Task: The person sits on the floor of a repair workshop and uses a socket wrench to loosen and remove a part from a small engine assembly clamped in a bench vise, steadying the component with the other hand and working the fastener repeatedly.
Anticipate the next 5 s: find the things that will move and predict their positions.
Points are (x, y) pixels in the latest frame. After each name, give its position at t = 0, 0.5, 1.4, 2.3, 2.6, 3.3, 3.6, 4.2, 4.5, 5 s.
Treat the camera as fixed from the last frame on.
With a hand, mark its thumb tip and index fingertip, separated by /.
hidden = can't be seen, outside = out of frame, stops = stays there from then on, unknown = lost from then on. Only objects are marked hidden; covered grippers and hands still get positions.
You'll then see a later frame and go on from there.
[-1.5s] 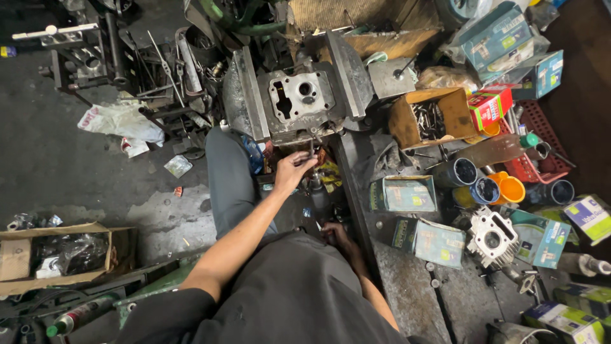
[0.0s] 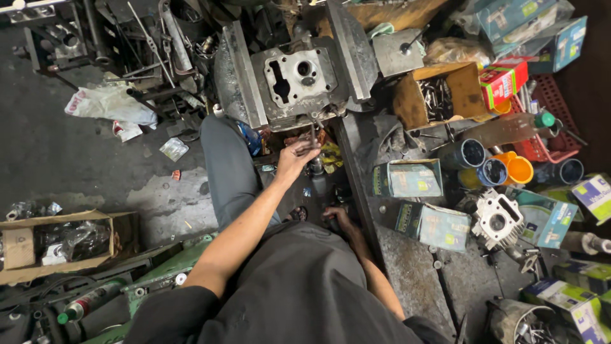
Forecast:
left hand: (318, 151)/(317, 142) (316, 150)/(316, 144) (325, 179)/(310, 169) (326, 181)/(312, 168) (326, 181)/(313, 170) (326, 180)/(313, 167) (327, 181)/(310, 169) (326, 179)/(311, 172) (327, 179)/(313, 161) (326, 180)/(312, 164)

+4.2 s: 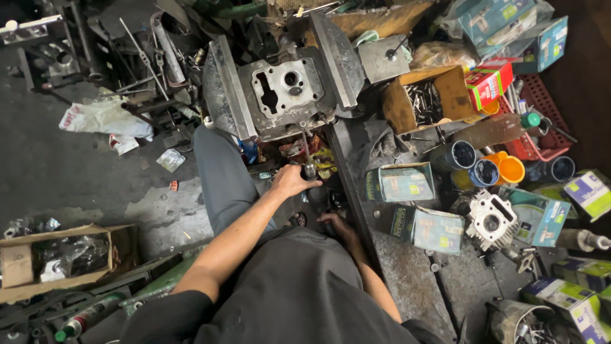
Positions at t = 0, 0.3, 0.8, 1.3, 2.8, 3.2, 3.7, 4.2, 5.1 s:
left hand: (320, 186)/(305, 178) (321, 186)/(307, 168) (320, 186)/(306, 171) (319, 185)/(307, 170) (318, 188)/(302, 178) (318, 186)/(307, 172) (319, 186)/(304, 172) (318, 184)/(307, 156) (318, 182)/(306, 150)

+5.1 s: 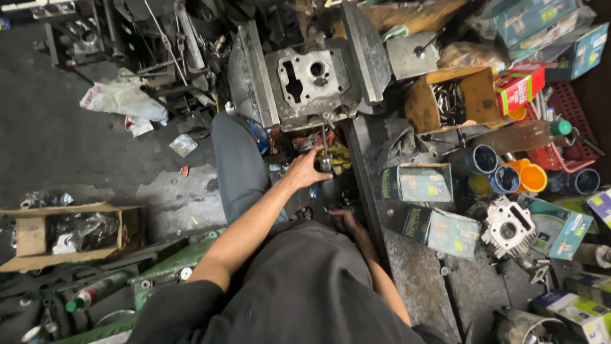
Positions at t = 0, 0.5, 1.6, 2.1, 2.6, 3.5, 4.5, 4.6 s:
left hand: (332, 177)/(322, 144) (330, 178)/(320, 146) (331, 176)/(323, 149) (332, 177)/(325, 151) (331, 177)/(324, 152) (331, 176)/(322, 153) (327, 135)/(327, 126) (327, 134)/(326, 126)

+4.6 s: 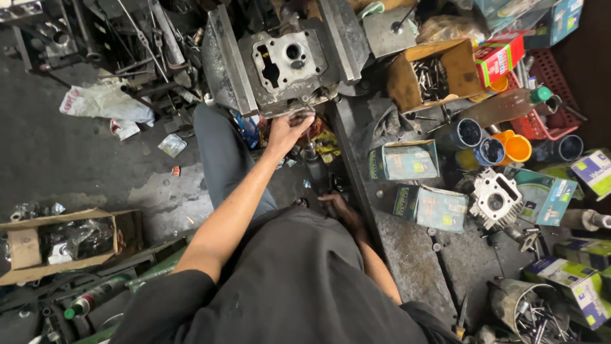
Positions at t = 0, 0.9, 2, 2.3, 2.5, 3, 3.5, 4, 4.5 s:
left hand: (311, 119)/(310, 111) (321, 97)/(318, 109) (317, 97)/(317, 100) (316, 97)/(317, 100) (318, 97)/(317, 101) (318, 97)/(317, 102) (318, 96)/(321, 97) (322, 103)/(320, 90) (320, 98)/(321, 96)

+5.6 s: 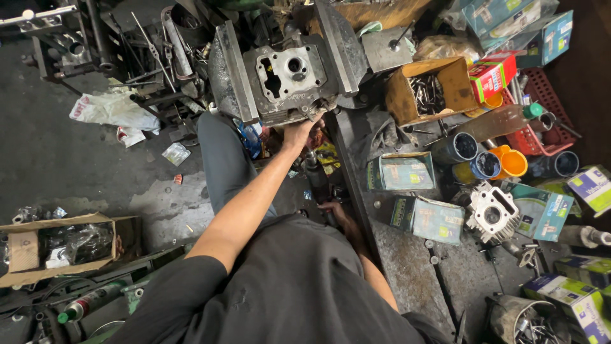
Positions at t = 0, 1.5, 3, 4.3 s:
left hand: (320, 111)/(321, 116) (309, 130)/(309, 122) (323, 179)/(315, 160) (322, 178)/(309, 154)

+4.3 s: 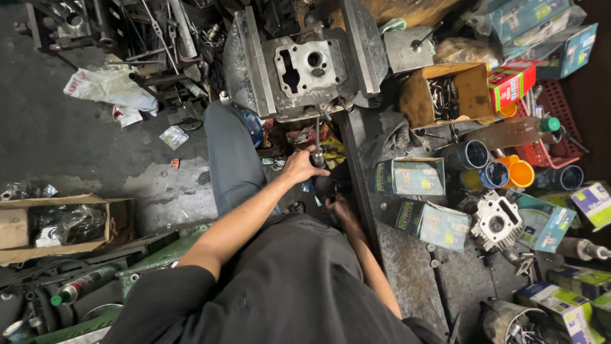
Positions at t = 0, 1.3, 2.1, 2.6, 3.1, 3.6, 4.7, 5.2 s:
right hand: (320, 196)/(320, 189) (329, 183)/(316, 188) (318, 193)/(321, 189) (320, 193)/(322, 191) (323, 200)/(322, 195) (321, 198)/(321, 192) (321, 196)/(322, 195) (319, 193)/(320, 188)

